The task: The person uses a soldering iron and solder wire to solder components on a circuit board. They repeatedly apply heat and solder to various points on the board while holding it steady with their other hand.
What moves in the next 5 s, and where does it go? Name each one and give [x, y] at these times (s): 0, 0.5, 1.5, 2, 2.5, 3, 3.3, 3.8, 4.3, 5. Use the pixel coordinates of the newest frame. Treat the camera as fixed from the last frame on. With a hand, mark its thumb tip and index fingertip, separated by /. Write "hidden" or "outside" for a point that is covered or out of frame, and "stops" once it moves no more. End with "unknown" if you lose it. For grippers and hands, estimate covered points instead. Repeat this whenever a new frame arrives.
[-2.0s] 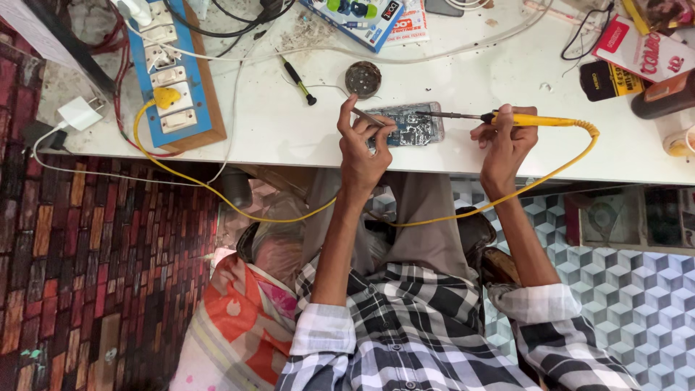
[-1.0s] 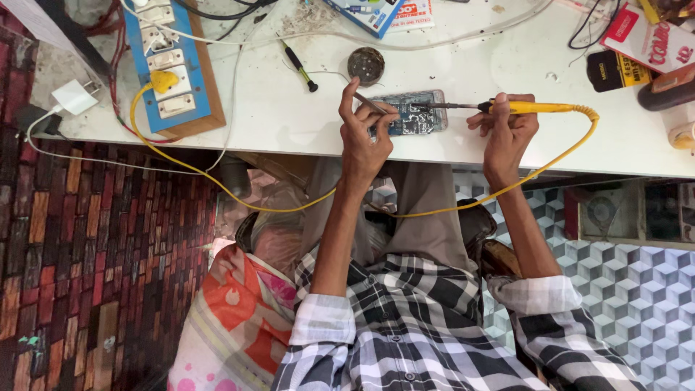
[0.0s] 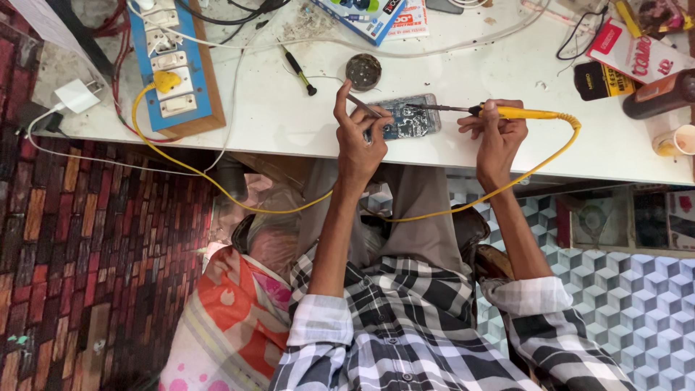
yellow soldering iron: [492, 112] [488, 114] [495, 120] [496, 119] [500, 118] [501, 121] [502, 122] [501, 120] [505, 122] [507, 118]
metal tweezers: [364, 106] [362, 107] [378, 103] [381, 100] [380, 97] [376, 99] [379, 102] [382, 104] [380, 102] [348, 100]
left hand: [381, 120]/[346, 82] [379, 119]/[345, 81] [391, 113]/[361, 72] [389, 110]/[367, 74] [392, 108]/[371, 70] [391, 110]/[369, 75] [389, 115]/[369, 77] [392, 113]/[373, 79] [393, 106]/[371, 73] [372, 109]/[331, 78]
right hand: [491, 101]/[487, 108] [487, 103]/[483, 109] [496, 106]/[493, 116] [494, 107]/[489, 116] [502, 105]/[496, 115] [505, 108]/[500, 119] [504, 109]/[500, 120] [503, 107]/[500, 119] [513, 106]/[505, 119] [514, 107]/[506, 118]

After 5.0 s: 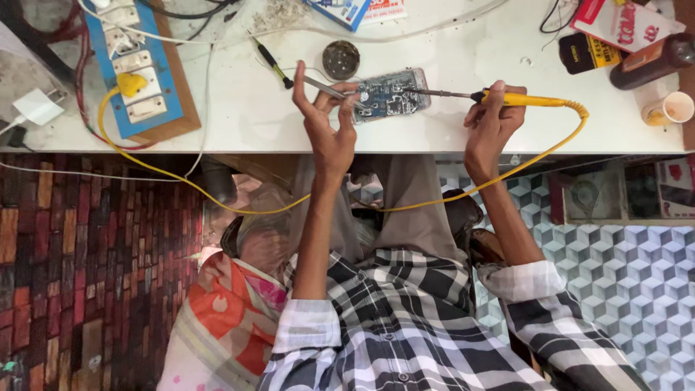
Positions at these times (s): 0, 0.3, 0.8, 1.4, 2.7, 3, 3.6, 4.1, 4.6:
yellow soldering iron: [495, 98] [495, 101] [499, 106] [511, 114] [511, 145] [508, 137] [555, 130] [540, 129] [539, 129]
metal tweezers: [325, 88] [341, 91] [333, 95] [359, 87] [356, 92] [362, 97] hidden hidden [417, 114]
opened phone with exposed circuit board: [390, 96] [391, 96] [392, 104] [406, 107] [413, 114] [411, 109] [412, 125] stops
left hand: [351, 97]/[303, 66] [352, 96]/[319, 63] [354, 102]/[308, 69] [364, 98]/[339, 55] [369, 98]/[332, 60] [373, 100]/[333, 61] [419, 156]/[409, 104] [402, 139]/[410, 103] [404, 144]/[408, 107]
right hand: [502, 86]/[494, 97] [499, 87]/[491, 98] [508, 101]/[497, 99] [515, 111]/[505, 107] [514, 132]/[505, 142] [508, 124]/[501, 135] [559, 120]/[552, 124] [542, 118]/[533, 122] [544, 116]/[534, 119]

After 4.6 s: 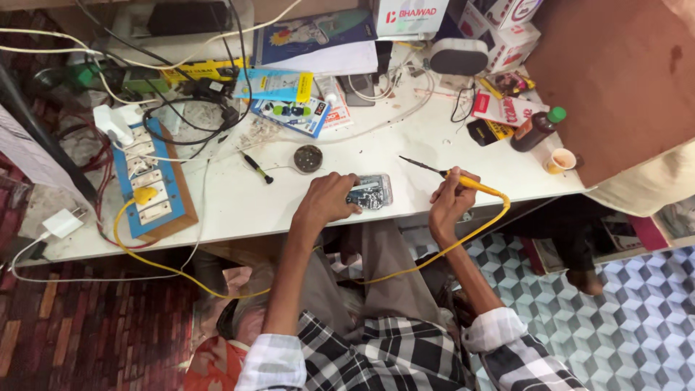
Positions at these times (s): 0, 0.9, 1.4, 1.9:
yellow soldering iron: [458, 179] [451, 177] [448, 176] [444, 183]
metal tweezers: [364, 186] [348, 166] [319, 199] [313, 186]
left hand: [359, 211]/[356, 182] [361, 189]/[339, 154] [328, 200]/[341, 200] [310, 179]/[320, 168]
right hand: [457, 169]/[453, 173] [450, 167]/[446, 171] [450, 168]/[446, 171] [443, 175]/[441, 175]

